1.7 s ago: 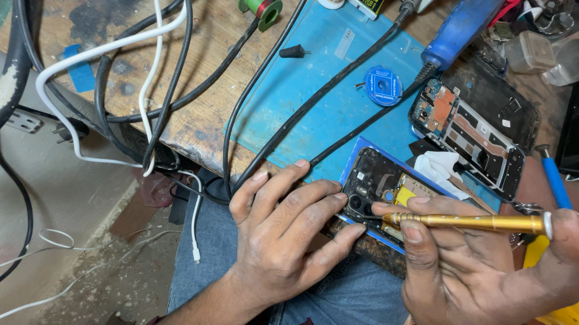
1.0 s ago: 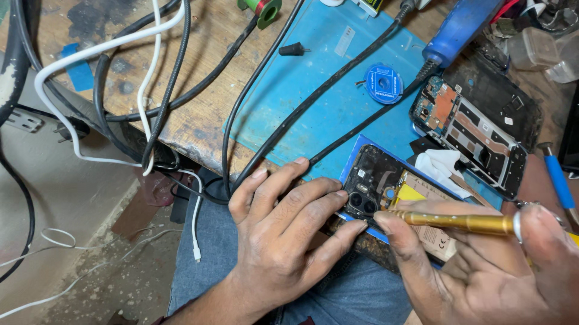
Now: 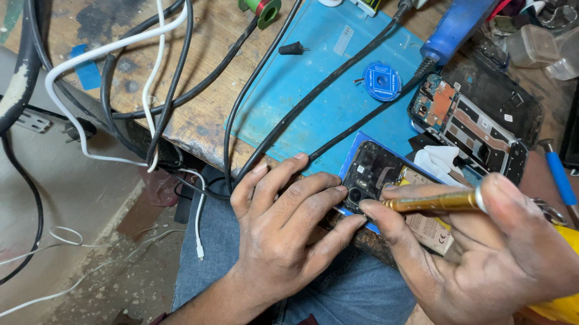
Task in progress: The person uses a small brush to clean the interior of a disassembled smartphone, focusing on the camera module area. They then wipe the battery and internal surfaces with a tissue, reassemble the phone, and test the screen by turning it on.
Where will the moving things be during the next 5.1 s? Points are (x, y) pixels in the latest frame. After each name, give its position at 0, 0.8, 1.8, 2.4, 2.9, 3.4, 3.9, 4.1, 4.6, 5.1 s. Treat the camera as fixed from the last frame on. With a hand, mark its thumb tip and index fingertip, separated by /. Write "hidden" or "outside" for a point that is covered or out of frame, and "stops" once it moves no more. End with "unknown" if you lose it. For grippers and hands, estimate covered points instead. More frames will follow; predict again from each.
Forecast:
gold precision screwdriver: (429, 203) hidden outside (426, 179) (440, 165) (511, 170) (452, 163) (452, 164) (453, 173) (454, 177)
left hand: (357, 220)/(339, 191) (357, 223)/(358, 201) (358, 221)/(332, 204) (358, 221)/(333, 203) (357, 221)/(332, 203) (358, 221)/(339, 192) stops
right hand: (378, 206)/(465, 167) (564, 122)/outside (508, 105)/(524, 97) (374, 189)/(415, 172) (391, 176)/(433, 170) (470, 172)/(496, 138) (420, 169)/(543, 154) (419, 172)/(541, 157) (420, 184)/(534, 171) (417, 181)/(531, 173)

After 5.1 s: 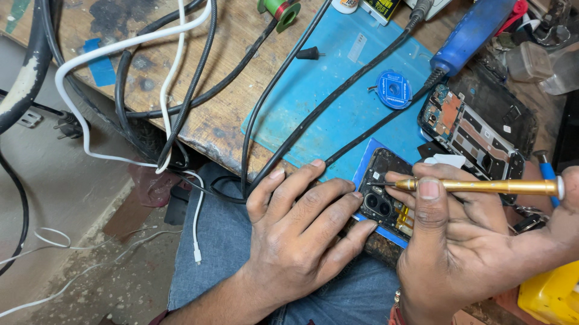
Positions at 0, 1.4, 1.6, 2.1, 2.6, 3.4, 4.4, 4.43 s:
gold precision screwdriver: (468, 186) (439, 171) (435, 169) (447, 184) (442, 164) (434, 163) stops
left hand: (372, 225)/(356, 200) (371, 227)/(358, 199) (371, 226)/(358, 198) (371, 227)/(368, 198) stops
right hand: (431, 189)/(544, 184) (395, 187)/(506, 146) (388, 181)/(499, 162) (425, 190)/(515, 169) (391, 181)/(498, 131) (389, 187)/(499, 141) (386, 187)/(497, 135) (386, 187)/(499, 133)

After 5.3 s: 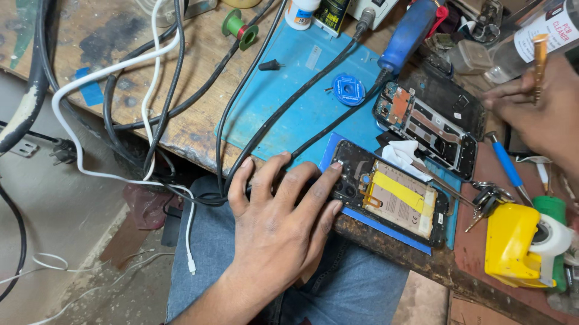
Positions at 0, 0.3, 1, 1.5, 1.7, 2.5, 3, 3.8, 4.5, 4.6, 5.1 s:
gold precision screwdriver: (538, 79) (502, 62) (497, 60) (518, 58) (526, 76) (494, 105) (527, 187) (419, 144) (426, 135) (422, 135) (421, 136)
left hand: (337, 205)/(335, 170) (338, 205)/(336, 171) (337, 206)/(335, 170) (335, 207)/(333, 171) (334, 207)/(330, 172) (333, 211)/(329, 177) (335, 212)/(328, 181) stops
right hand: (499, 100)/(523, 88) (472, 94)/(500, 79) (464, 93)/(491, 75) (481, 91)/(511, 78) (489, 107)/(518, 97) (471, 140)/(496, 127) (450, 203)/(490, 176) (371, 163)/(408, 150) (378, 159)/(412, 140) (374, 159)/(411, 144) (373, 159)/(410, 141)

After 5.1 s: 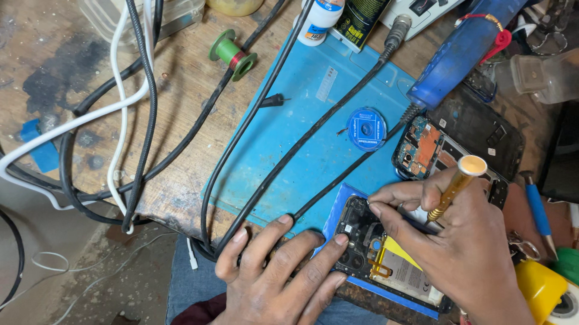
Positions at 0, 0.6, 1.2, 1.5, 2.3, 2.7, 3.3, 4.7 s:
gold precision screwdriver: (448, 196) (437, 198) (420, 226) (441, 210) (452, 208) (513, 235) (467, 220) (443, 202)
right hand: (386, 210)/(433, 201) (379, 208)/(425, 201) (378, 224)/(412, 209) (385, 220)/(425, 209) (392, 217)/(439, 208) (456, 212)/(487, 173) (420, 221)/(553, 240) (401, 214)/(517, 187)

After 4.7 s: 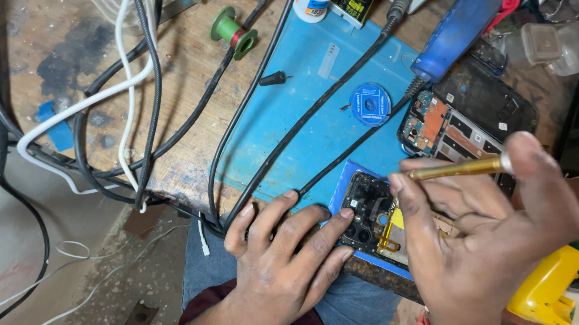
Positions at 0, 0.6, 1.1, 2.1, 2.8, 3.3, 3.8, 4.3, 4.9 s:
gold precision screwdriver: (448, 171) (443, 171) (450, 171) outside outside (523, 71) (463, 204) (457, 212) (552, 219)
left hand: (348, 248)/(344, 213) (348, 249)/(343, 212) (348, 249)/(343, 214) (347, 248)/(342, 214) (348, 249)/(342, 213) (347, 249)/(342, 214) (348, 249)/(335, 207) stops
right hand: (407, 188)/(522, 146) (408, 190)/(512, 152) (412, 191)/(521, 156) (537, 105)/(558, 97) (525, 91)/(559, 75) (506, 92)/(536, 80) (414, 204)/(454, 190) (405, 207)/(446, 195) (468, 208)/(466, 190)

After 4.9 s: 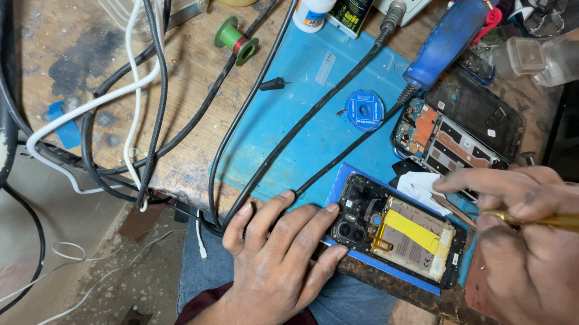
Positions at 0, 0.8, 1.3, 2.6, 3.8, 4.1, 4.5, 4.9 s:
gold precision screwdriver: (536, 219) (484, 213) (477, 211) (459, 186) (444, 200) (332, 155) (313, 147) (313, 147)
left hand: (342, 249)/(328, 208) (342, 249)/(331, 214) (341, 249)/(331, 215) (340, 250)/(347, 222) (341, 248)/(347, 221) (327, 252)/(324, 228) (340, 248)/(347, 222) (339, 249)/(345, 221)
right hand: (458, 209)/(455, 192) (429, 205)/(477, 190) (426, 209)/(462, 200) (424, 202)/(540, 164) (416, 195)/(482, 199) (308, 208)/(311, 168) (552, 144)/(560, 126) (518, 119)/(523, 110)

